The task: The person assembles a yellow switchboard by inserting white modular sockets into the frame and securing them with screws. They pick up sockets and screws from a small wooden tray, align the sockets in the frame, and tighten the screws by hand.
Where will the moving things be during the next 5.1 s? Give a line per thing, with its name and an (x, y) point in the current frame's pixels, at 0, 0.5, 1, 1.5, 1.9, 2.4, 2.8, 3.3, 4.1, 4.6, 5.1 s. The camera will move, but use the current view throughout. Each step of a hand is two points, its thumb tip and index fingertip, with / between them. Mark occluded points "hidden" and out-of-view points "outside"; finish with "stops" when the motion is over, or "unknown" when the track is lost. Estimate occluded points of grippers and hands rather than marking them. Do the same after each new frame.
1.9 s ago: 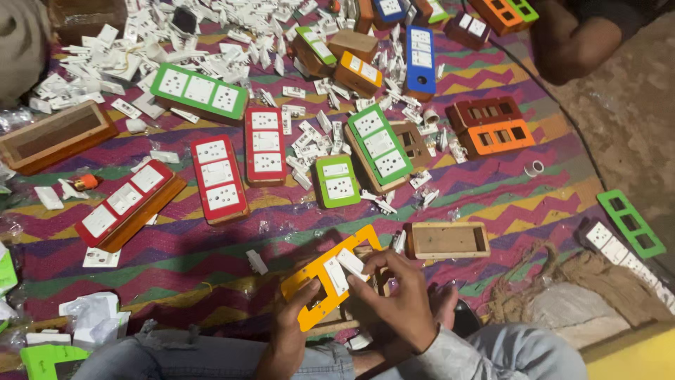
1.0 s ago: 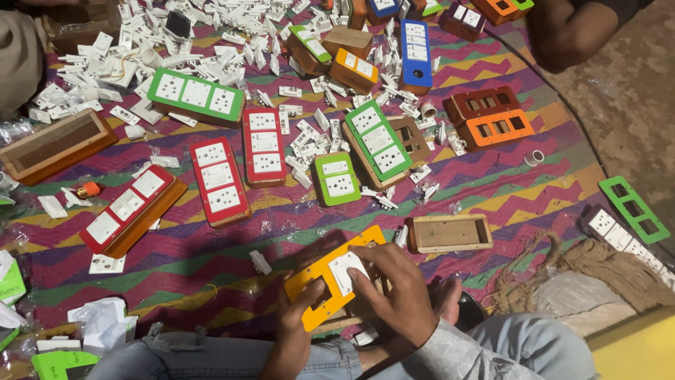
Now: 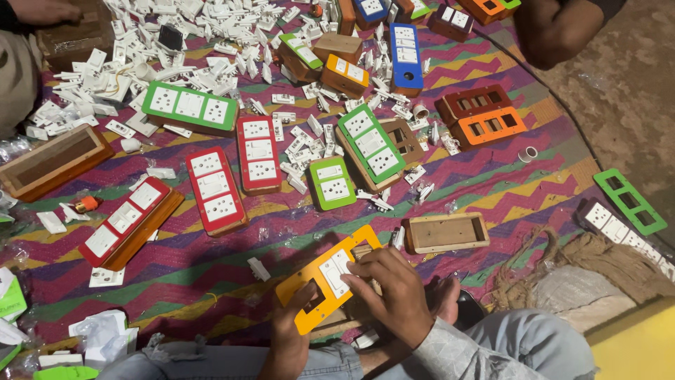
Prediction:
yellow switchboard frame: (329, 279) (323, 273) (321, 269) (330, 273) (331, 274) (336, 281) (342, 287) (341, 291) (340, 282) (347, 277) (347, 271)
white modular switch: (344, 267) (337, 263) (333, 259) (344, 264) (345, 266) (352, 273) (359, 280) (359, 283) (354, 276) (359, 270) (346, 271)
left hand: (310, 288)/(308, 275) (299, 286)/(297, 270) (294, 283)/(290, 278) (303, 286)/(299, 278) (299, 287)/(299, 280) (313, 289)/(313, 274) (325, 298)/(325, 273) (333, 305)/(336, 276) (317, 293)/(318, 273) (356, 303)/(332, 259) (354, 301)/(330, 262)
right hand: (348, 282)/(354, 268) (364, 266)/(364, 253) (362, 287)/(364, 279) (363, 289)/(361, 279) (383, 257)/(384, 243) (372, 262)/(375, 256) (358, 276)/(363, 267) (356, 278)/(367, 266) (380, 242)/(373, 243) (391, 236)/(377, 251) (391, 236)/(369, 253)

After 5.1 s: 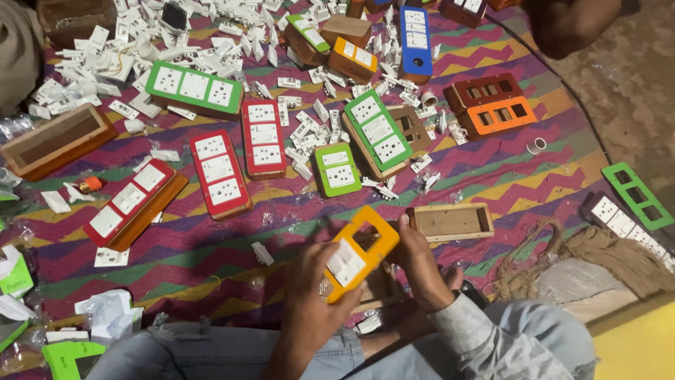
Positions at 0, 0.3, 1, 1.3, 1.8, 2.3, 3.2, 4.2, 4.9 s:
yellow switchboard frame: (351, 256) (302, 249) (312, 252) (312, 252) (320, 257) (326, 259) (333, 263) (320, 259) (320, 259)
white modular switch: (350, 256) (303, 239) (314, 242) (314, 242) (322, 246) (329, 249) (336, 254) (322, 248) (323, 247)
left hand: (357, 286)/(335, 248) (300, 254)/(301, 238) (304, 254)/(315, 238) (300, 262)/(321, 240) (317, 275)/(329, 252) (307, 262)/(335, 255) (310, 263)/(342, 256) (299, 263)/(332, 254) (301, 262)/(328, 248)
right hand: (396, 223)/(373, 240) (343, 281)/(346, 273) (338, 287)/(333, 275) (343, 264)/(346, 251) (353, 251)/(353, 240) (349, 255)/(346, 244) (348, 257)/(354, 245) (346, 265)/(344, 249) (353, 257)/(354, 249)

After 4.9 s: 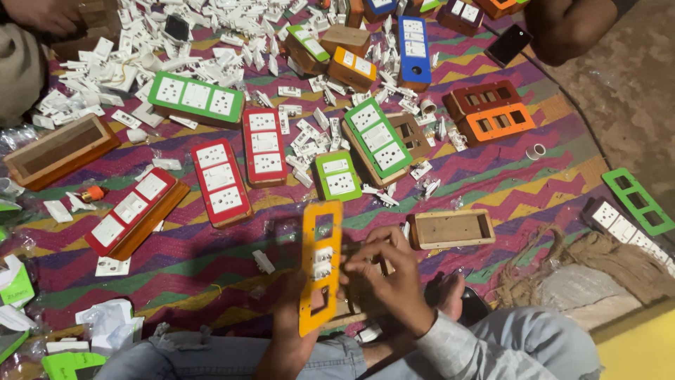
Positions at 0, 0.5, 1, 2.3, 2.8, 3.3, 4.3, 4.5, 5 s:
yellow switchboard frame: (321, 267) (334, 271) (309, 288) (314, 288) (319, 288) (323, 291) stops
white modular switch: (324, 255) (332, 262) (308, 278) (315, 275) (318, 276) (323, 281) stops
left hand: (302, 270)/(329, 256) (318, 271)/(315, 252) (309, 271)/(306, 261) (316, 270)/(314, 261) (324, 272)/(323, 262) (332, 278)/(328, 265) stops
right hand: (353, 265)/(355, 257) (351, 264)/(347, 246) (367, 274)/(365, 267) (359, 292)/(361, 284) (355, 269)/(348, 265) (346, 280)/(348, 275) (340, 281)/(352, 270) (340, 282)/(347, 273) (338, 281)/(352, 284)

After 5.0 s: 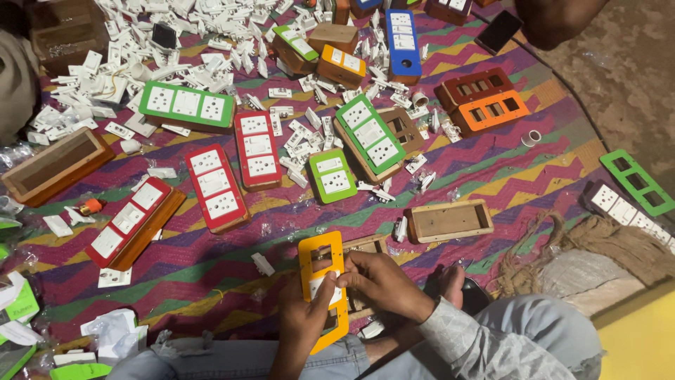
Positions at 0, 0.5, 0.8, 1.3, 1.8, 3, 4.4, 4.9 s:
yellow switchboard frame: (324, 291) (325, 293) (324, 288) (325, 282) (325, 283) (324, 283) (322, 279) (322, 278)
left hand: (331, 278)/(328, 266) (333, 277)/(329, 267) (330, 271)/(327, 263) (332, 272)/(331, 261) (332, 272)/(330, 260) (329, 271)/(329, 261) (326, 266)/(326, 256) (325, 265)/(326, 256)
right hand: (338, 279)/(352, 281) (339, 281)/(353, 283) (337, 274)/(348, 276) (338, 274)/(333, 271) (337, 272)/(340, 273) (337, 272)/(346, 277) (337, 272)/(341, 272) (337, 271)/(343, 272)

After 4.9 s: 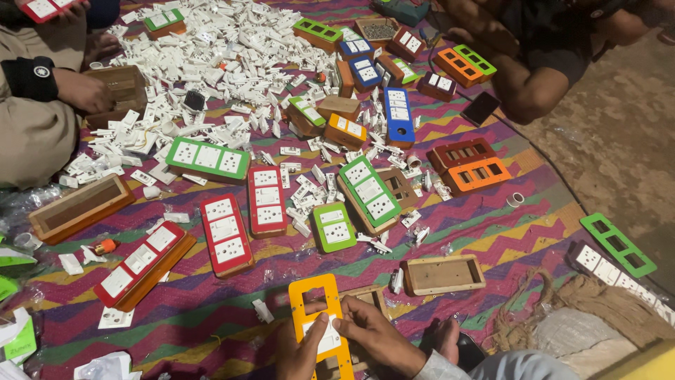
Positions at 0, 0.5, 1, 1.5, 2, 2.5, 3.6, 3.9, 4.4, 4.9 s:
yellow switchboard frame: (320, 330) (301, 319) (341, 295) (343, 298) (347, 305) (350, 308) (312, 286) (302, 293) (307, 295) (309, 296)
white modular switch: (320, 324) (302, 310) (329, 290) (333, 294) (336, 301) (339, 304) (314, 288) (305, 286) (309, 289) (312, 290)
left hand: (324, 317)/(325, 308) (299, 302)/(294, 290) (335, 324)/(306, 285) (340, 333)/(324, 286) (343, 336)/(328, 290) (345, 337)/(333, 290) (312, 314)/(306, 302) (295, 312)/(299, 306) (300, 310)/(305, 305) (302, 310)/(308, 305)
right hand: (335, 323)/(341, 325) (324, 338)/(320, 334) (364, 288)/(359, 300) (366, 288)/(366, 307) (364, 293)/(367, 310) (367, 294)/(372, 311) (355, 328)/(354, 321) (349, 345)/(349, 336) (335, 350)/(331, 341) (333, 356)/(334, 341)

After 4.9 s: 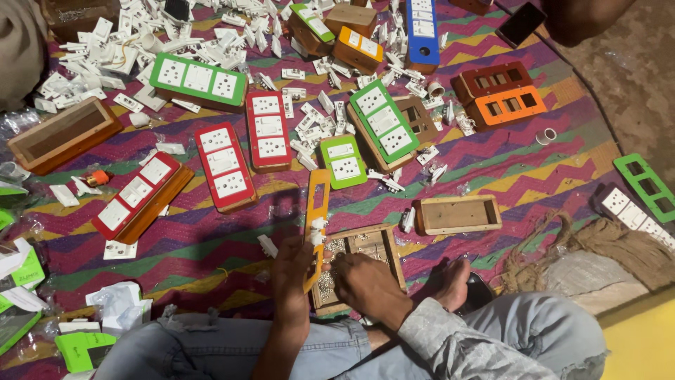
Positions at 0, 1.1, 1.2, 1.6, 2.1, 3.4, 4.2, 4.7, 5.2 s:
left hand: (308, 244)/(314, 239) (303, 245)/(321, 241) (306, 249)/(322, 242) (302, 247)/(325, 243) (296, 242)/(331, 239) (292, 251)/(318, 246) (294, 252)/(317, 246) (295, 252)/(324, 242) (296, 249)/(326, 241)
right hand: (339, 286)/(340, 273) (347, 248)/(345, 238) (345, 250)/(343, 238) (343, 252)/(342, 242) (344, 252)/(344, 243) (338, 264)/(344, 245) stops

